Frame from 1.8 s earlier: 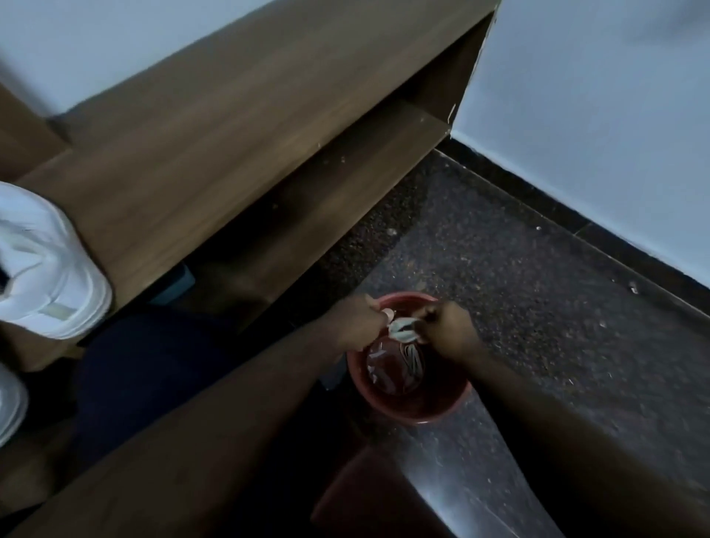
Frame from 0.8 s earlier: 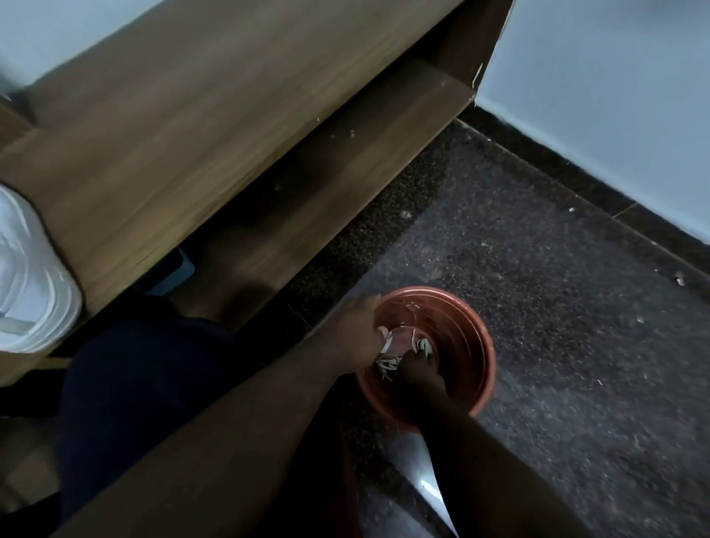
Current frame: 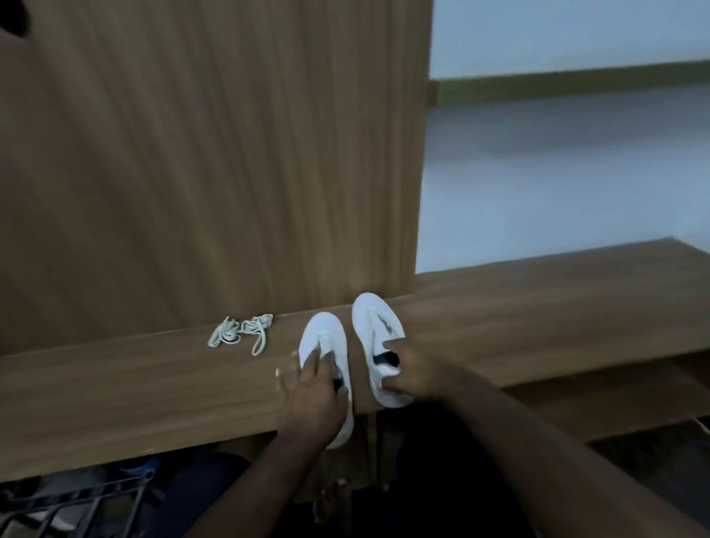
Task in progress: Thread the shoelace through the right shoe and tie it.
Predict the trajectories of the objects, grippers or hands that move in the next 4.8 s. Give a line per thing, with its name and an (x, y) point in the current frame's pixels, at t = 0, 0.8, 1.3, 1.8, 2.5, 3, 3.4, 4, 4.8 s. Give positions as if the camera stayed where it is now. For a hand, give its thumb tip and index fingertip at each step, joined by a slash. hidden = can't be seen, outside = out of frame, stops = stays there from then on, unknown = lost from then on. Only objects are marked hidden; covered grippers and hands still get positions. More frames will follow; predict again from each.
white shoelace: (257, 329) (257, 329) (265, 320) (281, 299) (233, 332) (262, 358) (266, 369) (280, 386) (241, 357)
white sneaker, left foot: (327, 366) (298, 385) (303, 389) stops
white sneaker, right foot: (380, 347) (344, 359) (343, 363) (342, 362) (342, 379) stops
left hand: (347, 384)/(333, 352) (278, 360)/(278, 363) (273, 325)/(253, 316) (279, 299)/(287, 310) (214, 331)/(233, 336) (235, 322)/(259, 340) (248, 323)/(262, 359) (218, 315)/(239, 331) (174, 317)/(199, 316)
right hand: (383, 380)/(392, 363) (330, 381)/(337, 389) (326, 349)/(324, 338) (328, 337)/(331, 322) (371, 298)/(372, 279) (300, 313)/(299, 331) (272, 339)/(282, 357) (351, 315)/(339, 315) (343, 323)/(332, 329)

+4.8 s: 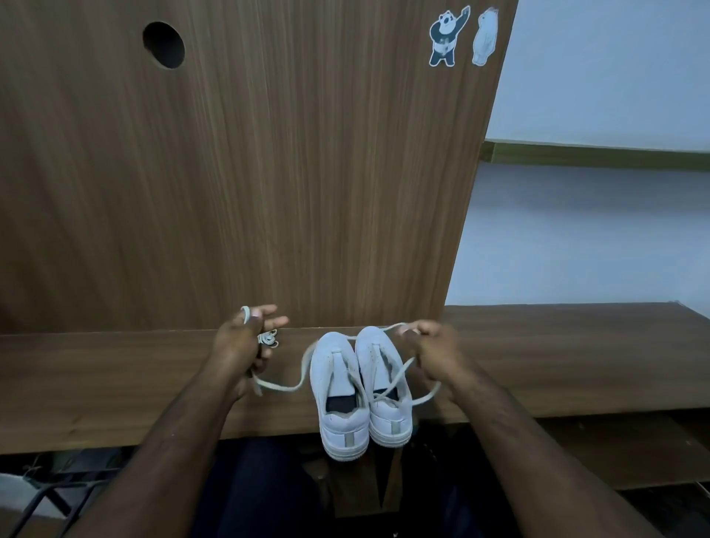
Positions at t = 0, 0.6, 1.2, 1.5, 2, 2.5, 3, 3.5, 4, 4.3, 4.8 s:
white shoelace: (308, 353) (332, 275) (299, 347) (299, 347) (350, 374) (336, 361) (283, 351) stops
white sneaker, left foot: (338, 395) (338, 395) (340, 396) (310, 385) (313, 363) stops
white sneaker, right foot: (384, 386) (384, 386) (385, 378) (386, 381) (395, 395) stops
left hand: (259, 308)/(278, 311) (279, 253)/(284, 272) (328, 384)/(317, 364) (299, 372)/(291, 358) (347, 335)/(347, 331) (344, 312)/(349, 325) (358, 358)/(365, 364) (355, 373)/(357, 377) (357, 375)/(359, 376) stops
right hand: (405, 332)/(396, 336) (354, 239)/(350, 236) (392, 341)/(388, 352) (399, 370)/(404, 380) (408, 331)/(399, 333) (388, 319)/(386, 326) (377, 386)/(374, 372) stops

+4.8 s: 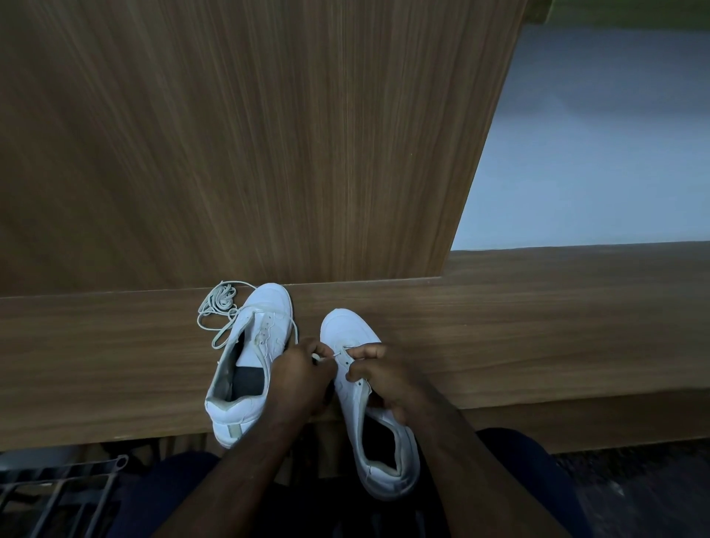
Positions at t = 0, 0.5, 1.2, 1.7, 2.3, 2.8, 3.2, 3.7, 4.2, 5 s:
white shoelace: (223, 333) (225, 331) (294, 329) (295, 341) (405, 297) (360, 350) (307, 341) (368, 334) (320, 313) (322, 345)
left hand: (328, 361)/(333, 362) (329, 353)/(334, 356) (361, 370)/(338, 343) (377, 388)/(340, 334) (363, 375)/(328, 335) (354, 354)/(346, 346) (362, 355)/(353, 351) (345, 328)/(331, 323) (241, 157)/(241, 139) (275, 198)/(274, 172)
right hand: (348, 377)/(342, 356) (352, 356)/(346, 361) (365, 340)/(359, 349) (369, 336)/(362, 344) (560, 198)/(559, 189) (388, 302)/(379, 298) (367, 348)/(369, 351) (410, 298)/(411, 313) (414, 291)/(411, 301) (385, 227)/(394, 214)

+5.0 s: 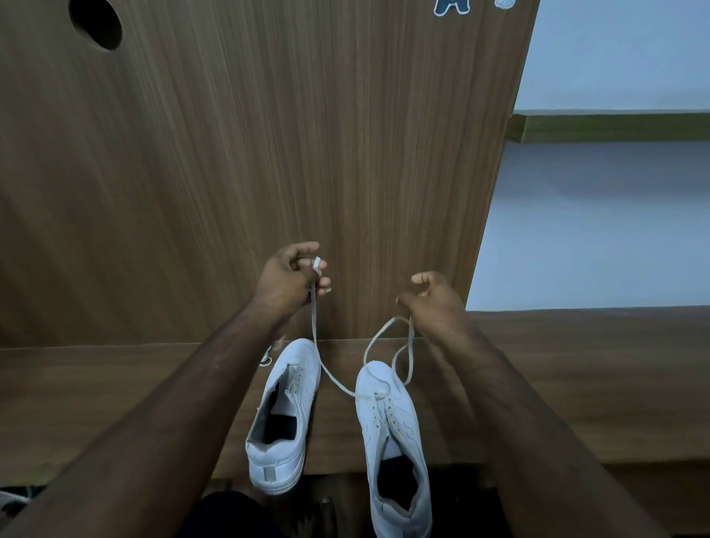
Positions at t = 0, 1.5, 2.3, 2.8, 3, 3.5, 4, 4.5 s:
white shoelace: (349, 393) (332, 428) (314, 383) (300, 384) (298, 378) (305, 333) (309, 331) (255, 375)
left hand: (316, 271)/(315, 251) (297, 286)/(311, 277) (297, 303)/(318, 308) (297, 268)/(317, 282) (263, 243)/(285, 252) (188, 208)/(211, 209) (206, 229)/(224, 228) (166, 216)/(185, 213)
right hand: (402, 293)/(409, 283) (337, 323)/(326, 317) (322, 272)/(313, 260) (299, 255)/(299, 232) (284, 335)/(280, 302) (355, 307)/(340, 300) (342, 324)/(331, 297) (364, 402)/(361, 397)

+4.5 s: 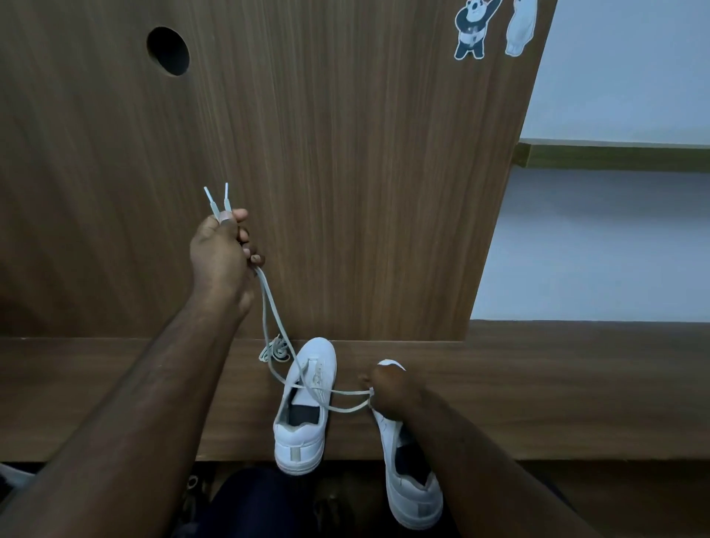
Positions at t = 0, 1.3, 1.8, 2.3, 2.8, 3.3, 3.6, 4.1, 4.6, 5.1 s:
white shoelace: (291, 361) (360, 379) (376, 379) (306, 354) (354, 317) (285, 401) (353, 375) (352, 378) stops
left hand: (229, 217)/(247, 215) (315, 279)/(337, 297) (323, 301)/(360, 345) (274, 252)/(273, 249) (276, 176)/(294, 174) (393, 363)/(389, 380) (400, 379)/(388, 397) (396, 385)/(387, 396) (396, 389)/(391, 401) (393, 390)/(391, 403)
right hand: (380, 394)/(377, 390) (328, 335)/(321, 327) (340, 320)/(334, 313) (328, 391)/(322, 383) (376, 361)/(368, 352) (398, 405)/(409, 405) (417, 386)/(416, 398) (420, 393)/(414, 401) (416, 398)/(404, 401) (413, 400)/(405, 399)

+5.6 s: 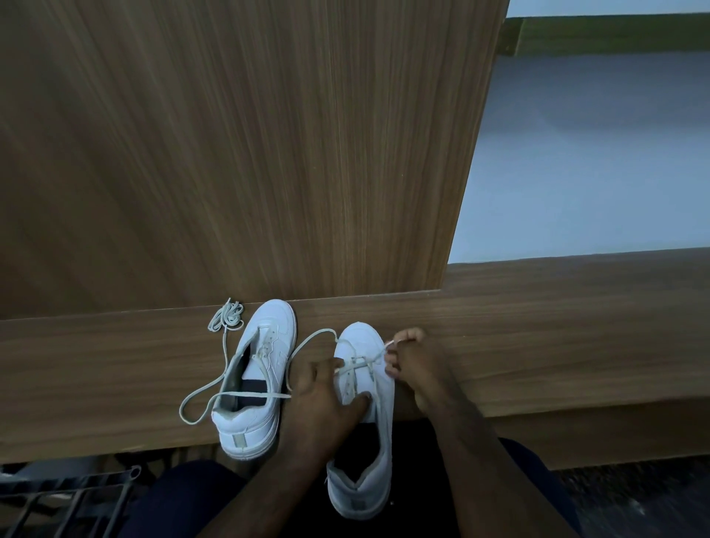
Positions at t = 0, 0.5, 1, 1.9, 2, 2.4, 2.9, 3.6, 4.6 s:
white shoelace: (316, 334) (324, 335) (378, 354) (382, 352) (383, 352) (383, 363) (358, 365) (334, 370) (337, 366)
left hand: (368, 393)/(343, 363) (340, 385)/(331, 381) (338, 386)/(328, 380) (337, 387)/(329, 382) (336, 388)/(330, 383) (340, 388)/(333, 386) (339, 377)/(351, 371) (328, 388)/(343, 377) (332, 372)/(337, 378)
right hand: (398, 346)/(391, 342) (383, 371)/(389, 382) (464, 235)/(476, 280) (457, 301)/(452, 321) (468, 292)/(463, 313) (439, 287)/(422, 275) (374, 320)/(364, 321) (353, 373)/(349, 376) (349, 376)/(341, 365)

